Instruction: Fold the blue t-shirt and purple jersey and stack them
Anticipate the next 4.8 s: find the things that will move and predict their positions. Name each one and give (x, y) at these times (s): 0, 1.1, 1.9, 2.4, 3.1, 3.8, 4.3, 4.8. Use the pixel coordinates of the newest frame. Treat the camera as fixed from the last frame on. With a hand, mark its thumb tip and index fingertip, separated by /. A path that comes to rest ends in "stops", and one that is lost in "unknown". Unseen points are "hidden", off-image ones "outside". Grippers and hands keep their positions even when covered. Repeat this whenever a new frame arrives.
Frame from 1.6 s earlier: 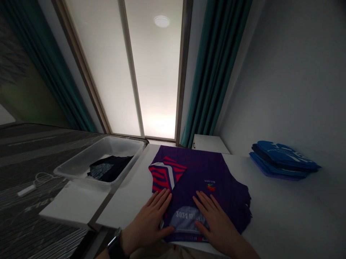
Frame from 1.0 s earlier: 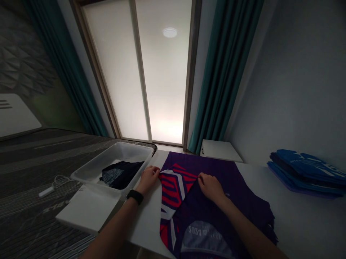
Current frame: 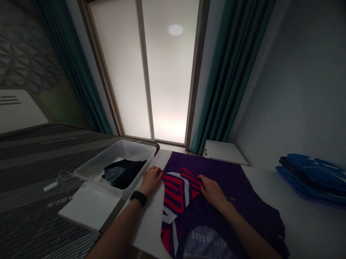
left hand: (162, 172)/(162, 174) (159, 172)/(162, 174) (159, 173)/(162, 174) (159, 172)/(161, 172) (162, 175)/(165, 174) (175, 191)/(175, 175) stops
right hand: (203, 184)/(198, 178) (182, 167)/(181, 167) (184, 166)/(180, 163) (175, 173)/(173, 165) (175, 180)/(177, 170) (182, 180)/(184, 170) (177, 177)/(178, 168) (177, 186)/(179, 174)

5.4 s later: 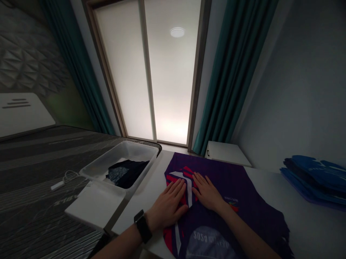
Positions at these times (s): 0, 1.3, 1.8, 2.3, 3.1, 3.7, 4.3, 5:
left hand: (186, 209)/(188, 185) (168, 234)/(176, 191) (172, 188)/(172, 176) (171, 175)/(173, 166) (177, 161)/(175, 155) (176, 161)/(175, 155) (179, 163)/(178, 156) (196, 188)/(194, 175)

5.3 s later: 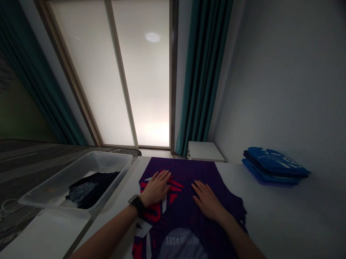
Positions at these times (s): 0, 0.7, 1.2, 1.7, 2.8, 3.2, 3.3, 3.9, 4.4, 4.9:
left hand: (169, 184)/(171, 174) (146, 179)/(148, 179) (143, 176)/(146, 175) (165, 210)/(168, 192) (202, 220)/(206, 202) (220, 210)/(223, 201) (219, 206)/(221, 200) stops
right hand: (193, 196)/(191, 185) (194, 200)/(192, 187) (194, 199)/(192, 187) (194, 200)/(192, 187) (214, 194)/(207, 184) (241, 203)/(232, 186) (241, 205)/(231, 188) (240, 199)/(236, 186) (249, 197)/(249, 188) (263, 204)/(261, 208)

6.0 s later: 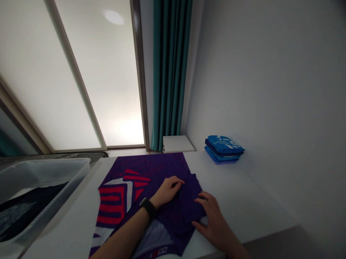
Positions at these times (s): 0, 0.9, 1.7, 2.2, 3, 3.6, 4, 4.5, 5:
left hand: (181, 182)/(185, 184) (171, 173)/(173, 167) (175, 191)/(175, 192) (178, 208)/(178, 208) (182, 255)/(189, 230) (176, 233)/(182, 230) outside/(188, 246) (186, 250)/(186, 243) (187, 250)/(187, 251)
right hand: (197, 219)/(195, 203) (179, 199)/(173, 198) (199, 210)/(195, 191) (201, 208)/(196, 196) (196, 205)/(197, 211) (207, 210)/(204, 213) (195, 214)/(194, 216) (200, 216)/(196, 216) (203, 215)/(201, 220)

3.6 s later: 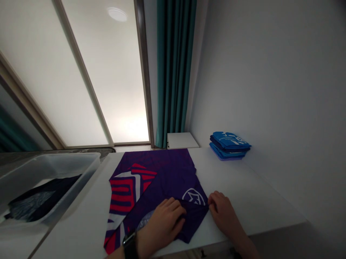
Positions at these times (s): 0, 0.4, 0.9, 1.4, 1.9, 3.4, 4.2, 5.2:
left hand: (183, 223)/(188, 220) (192, 253)/(194, 236) (192, 239)/(192, 233) (193, 240)/(193, 240) (194, 230)/(192, 227) (190, 235)/(195, 213) (171, 190)/(173, 189) (153, 182)/(156, 183)
right hand: (212, 203)/(209, 206) (201, 207)/(199, 209) (206, 209)/(202, 209) (208, 208)/(207, 212) (204, 208)/(201, 210) (213, 205)/(205, 200) (202, 190)/(197, 191) (177, 170)/(175, 167)

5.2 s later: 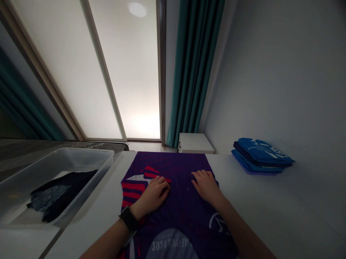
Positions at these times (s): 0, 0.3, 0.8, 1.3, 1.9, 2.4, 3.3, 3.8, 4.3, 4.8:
left hand: (167, 190)/(170, 192) (168, 192)/(171, 193) (194, 183)/(194, 174) (185, 195)/(184, 196) (169, 178)/(171, 178) (165, 188)/(169, 189) (187, 209)/(192, 196) (185, 204)/(192, 196) (209, 224)/(209, 220) (237, 256)/(233, 256)
right hand: (194, 179)/(191, 175) (195, 179)/(193, 177) (199, 172)/(196, 171) (199, 166)/(197, 165) (197, 169)/(195, 167) (200, 169)/(196, 165) (210, 170)/(206, 168) (214, 175)/(210, 172) (212, 176)/(209, 173) (218, 177)/(211, 172)

